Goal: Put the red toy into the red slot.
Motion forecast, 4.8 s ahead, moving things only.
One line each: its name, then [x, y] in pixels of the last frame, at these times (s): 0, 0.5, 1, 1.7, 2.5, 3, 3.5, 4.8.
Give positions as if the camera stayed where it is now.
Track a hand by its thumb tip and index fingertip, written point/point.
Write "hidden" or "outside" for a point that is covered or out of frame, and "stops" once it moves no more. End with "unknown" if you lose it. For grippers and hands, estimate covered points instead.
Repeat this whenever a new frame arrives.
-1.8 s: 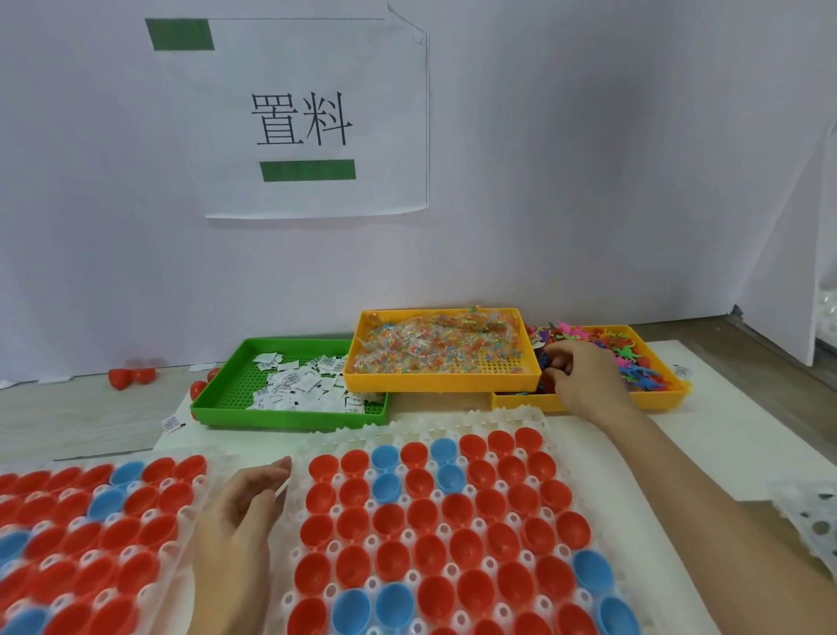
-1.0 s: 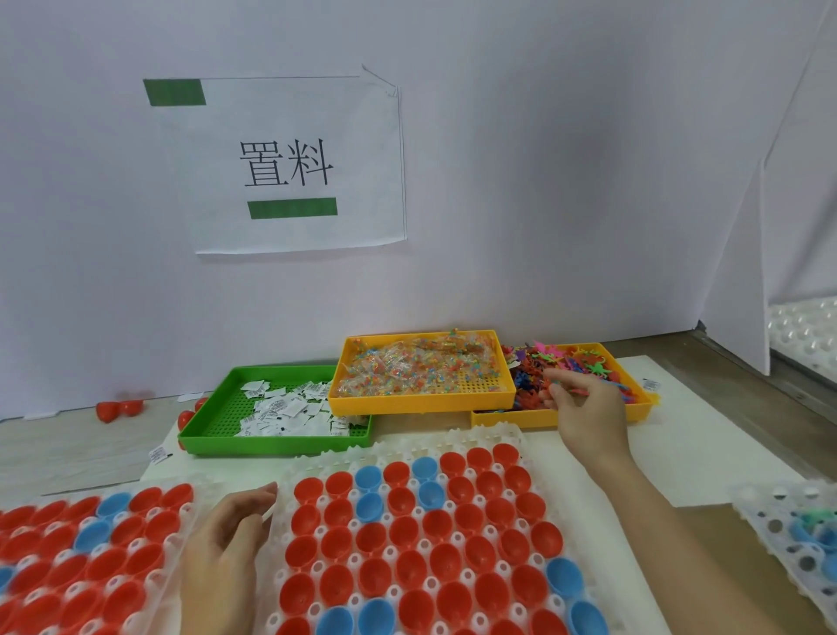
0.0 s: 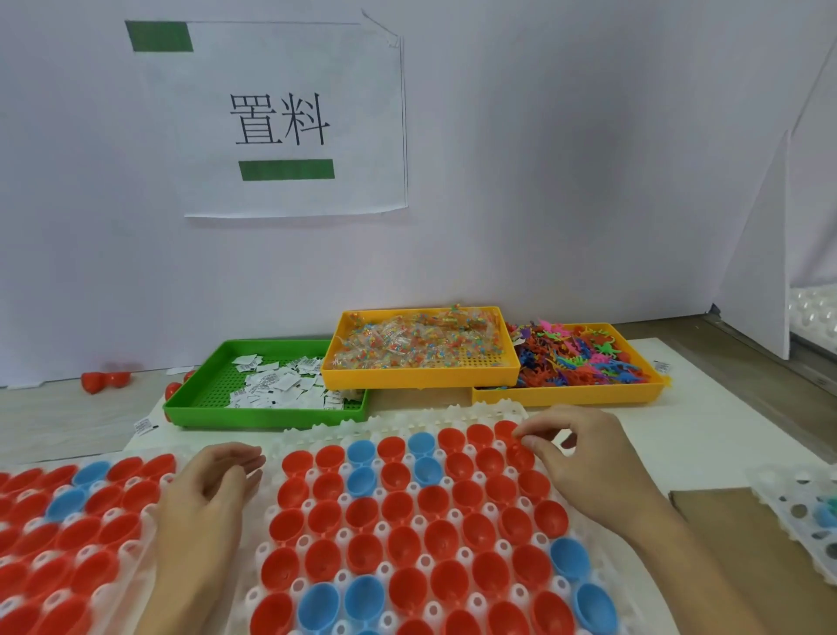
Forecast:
clear packet of colored beads: hidden hidden hidden hidden [435, 384] [498, 415] [519, 449] hidden
left hand: [239, 470]/[262, 449] [231, 454]/[255, 432] [425, 339]/[424, 339] [407, 299]/[416, 308] [431, 360]/[439, 366] [494, 414]/[497, 410] [290, 389]/[293, 390] [295, 395]/[301, 387]
right hand: [521, 436]/[508, 436] [517, 436]/[506, 434] [515, 440]/[510, 434] [515, 440]/[511, 438] [516, 407]/[511, 401] [502, 411]/[500, 410] [519, 433]/[512, 442] [513, 444]/[504, 449]

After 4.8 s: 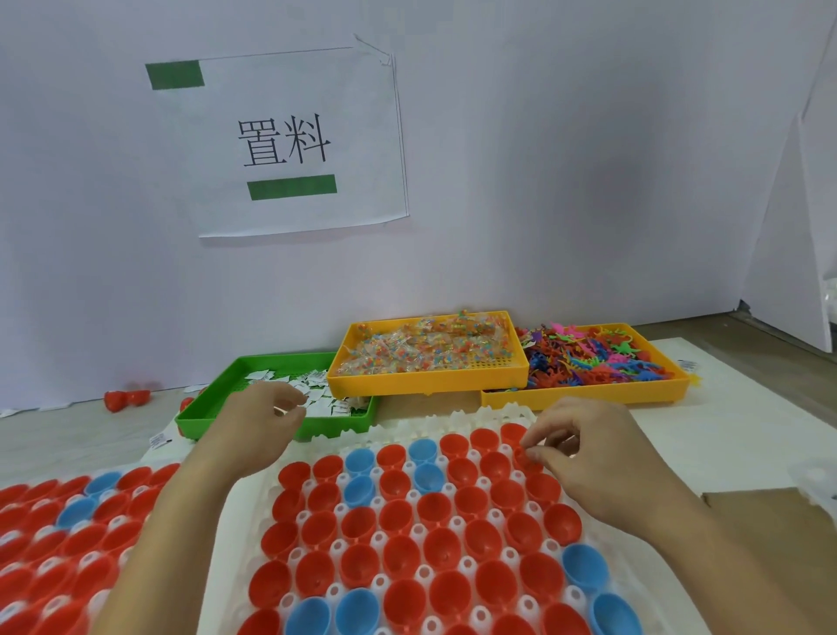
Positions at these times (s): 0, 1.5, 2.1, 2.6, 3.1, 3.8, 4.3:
white printed label: hidden [477, 418] [532, 436] [530, 458] stops
left hand: [300, 402]/[307, 395] [477, 417]/[476, 424] [424, 392]/[429, 391] [412, 376]/[415, 379] [415, 372]/[416, 377] [327, 375]/[332, 380] [262, 453]/[282, 443]
right hand: [523, 445]/[512, 448] [484, 418]/[478, 400] [534, 427]/[534, 431] [538, 447]/[524, 455] [520, 452]/[517, 451] [519, 446]/[514, 452] [575, 394]/[562, 385]

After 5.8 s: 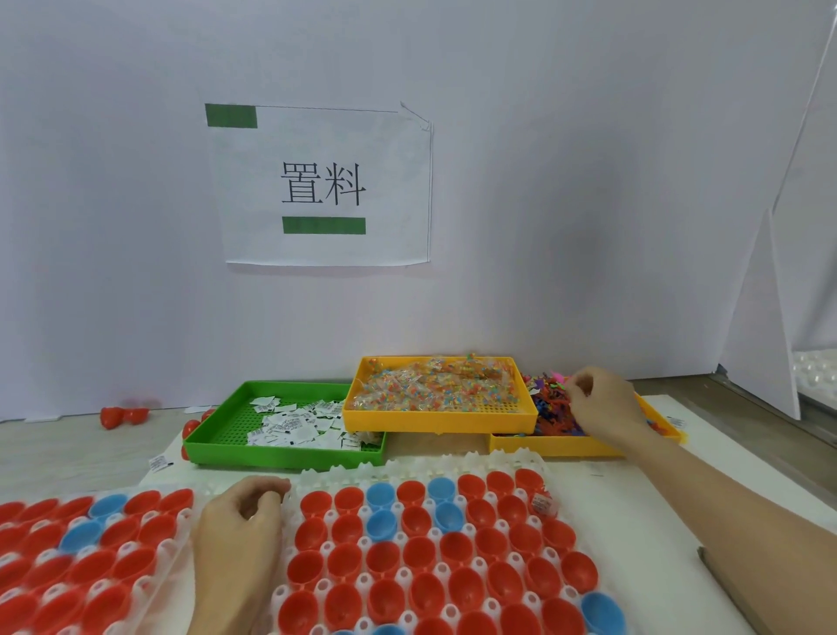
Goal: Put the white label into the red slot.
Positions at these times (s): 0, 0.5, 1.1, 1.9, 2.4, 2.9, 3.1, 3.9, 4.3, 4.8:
small yellow toy: hidden [582, 419] [537, 464] [520, 456] [500, 448] [478, 439] [487, 455] [507, 500] stops
left hand: [269, 497]/[299, 485] [271, 494]/[299, 483] [270, 494]/[300, 483] [317, 443]/[336, 442] [499, 452]/[505, 467] [471, 433]/[470, 434] [414, 392]/[413, 393] [379, 387]/[397, 385] [368, 399]/[386, 402] [376, 407]/[391, 411]
right hand: [570, 381]/[570, 390] [587, 413]/[573, 399] [540, 457]/[532, 442] [523, 462]/[522, 443] [500, 478]/[502, 468] [479, 424]/[477, 424] [489, 441]/[485, 439] [501, 483]/[497, 482] [479, 384]/[472, 386] [459, 405]/[459, 398]

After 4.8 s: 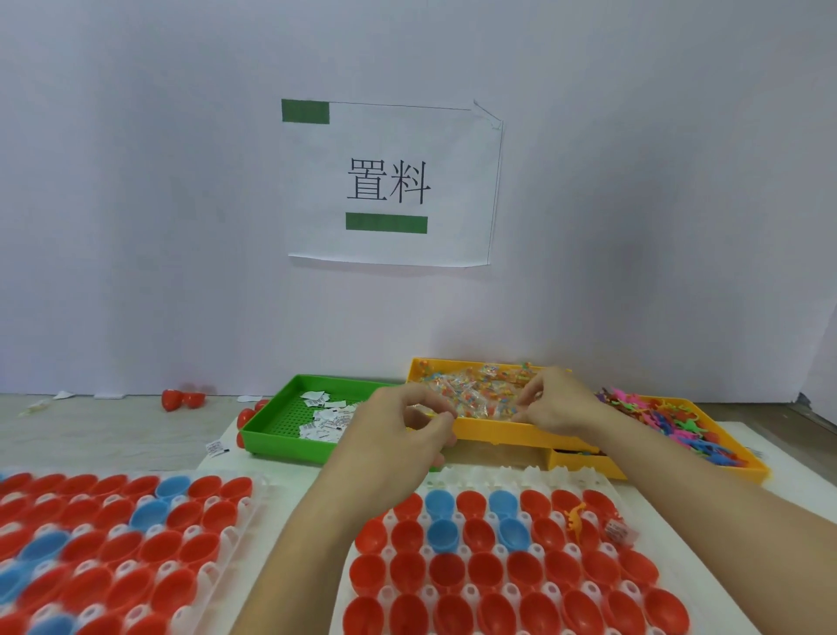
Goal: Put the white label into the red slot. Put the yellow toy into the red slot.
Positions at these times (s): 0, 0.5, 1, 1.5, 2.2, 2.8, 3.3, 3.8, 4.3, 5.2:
clear packet of colored beads: hidden [539, 386] [525, 428] [530, 423] [581, 516] [582, 527] stops
left hand: [447, 411]/[464, 417] [512, 408]/[517, 413] [508, 421]/[520, 426] [526, 433]/[529, 416] [476, 436]/[488, 417] [457, 421]/[468, 409] [357, 413]/[376, 411] [381, 424]/[373, 422] [372, 437]/[378, 441] [417, 400]/[411, 389]
right hand: [515, 415]/[515, 408] [533, 402]/[535, 373] [526, 423]/[526, 427] [532, 405]/[527, 402] [575, 502]/[570, 504] [583, 508]/[574, 519] [590, 509]/[561, 524] [595, 484]/[559, 476] [589, 465]/[563, 445] [557, 442]/[546, 434]

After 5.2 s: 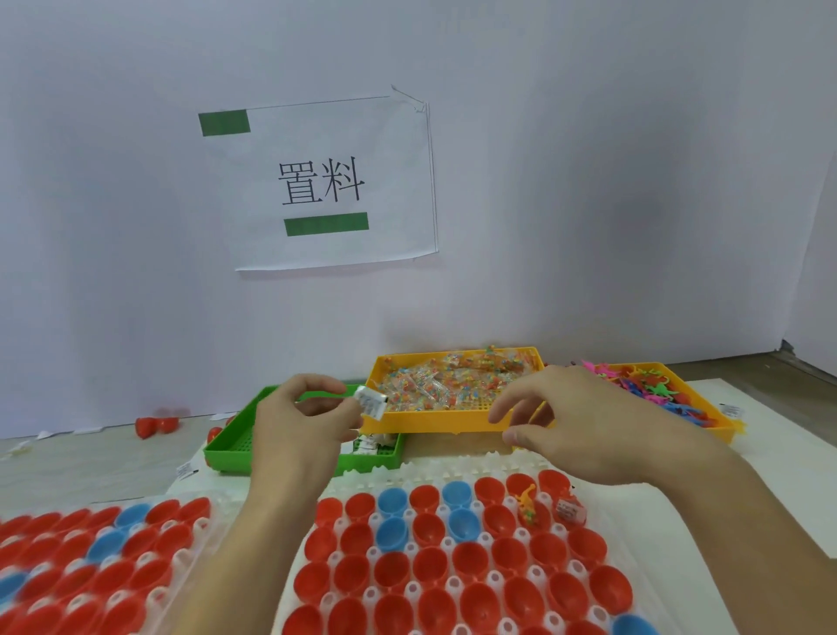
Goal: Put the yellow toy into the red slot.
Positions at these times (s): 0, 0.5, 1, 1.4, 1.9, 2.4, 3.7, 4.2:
white printed label: [370, 402] [453, 392] [474, 425] [524, 514] [531, 519] stops
left hand: [354, 403]/[345, 393] [444, 394]/[451, 372] [430, 392]/[427, 406] [383, 384]/[388, 393] [371, 377]/[379, 382] [374, 373]/[380, 377] [377, 368]/[384, 372] [365, 361]/[380, 368]
right hand: [493, 428]/[481, 421] [454, 378]/[452, 388] [473, 412]/[478, 419] [514, 506]/[516, 502] [525, 506]/[515, 505] [538, 497]/[516, 506] [514, 518]/[500, 497] [524, 509]/[522, 504]

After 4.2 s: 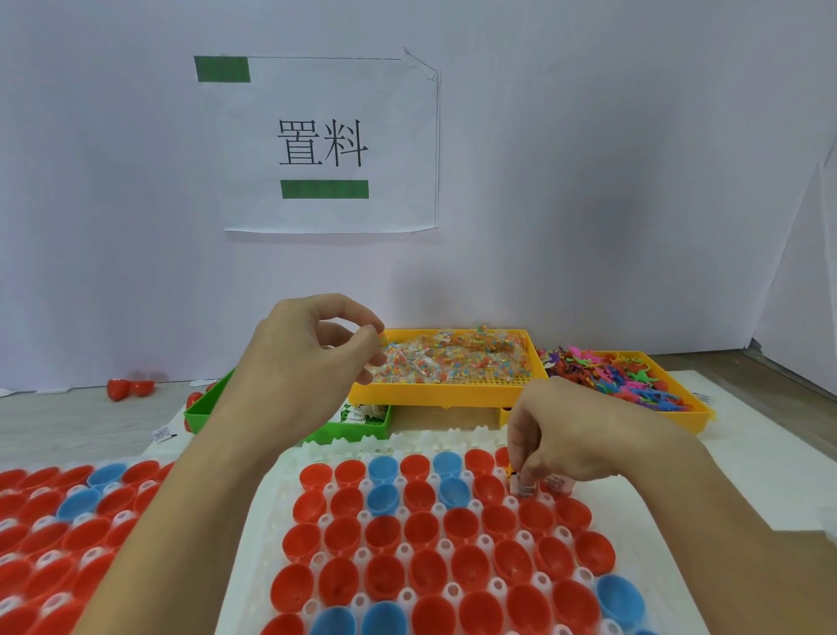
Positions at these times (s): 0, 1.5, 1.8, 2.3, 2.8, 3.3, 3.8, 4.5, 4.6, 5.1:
small orange-red toy: hidden hidden [608, 387] [484, 354] [435, 364] [454, 372] [500, 452] [507, 458] stops
left hand: [370, 322]/[386, 329] [266, 458]/[291, 454] [265, 459]/[292, 456] [464, 380]/[459, 366] [434, 367]/[441, 379] [446, 381]/[446, 374] [432, 395]/[432, 412] [379, 396]/[385, 407] [344, 402]/[353, 406] [286, 432]/[310, 422]
right hand: [515, 479]/[513, 473] [604, 391]/[622, 360] [600, 380]/[616, 355] [491, 341]/[483, 342] [444, 338]/[437, 356] [457, 360]/[445, 357] [497, 432]/[482, 438] [493, 429]/[481, 429] [505, 414]/[494, 419] [509, 362]/[493, 362]

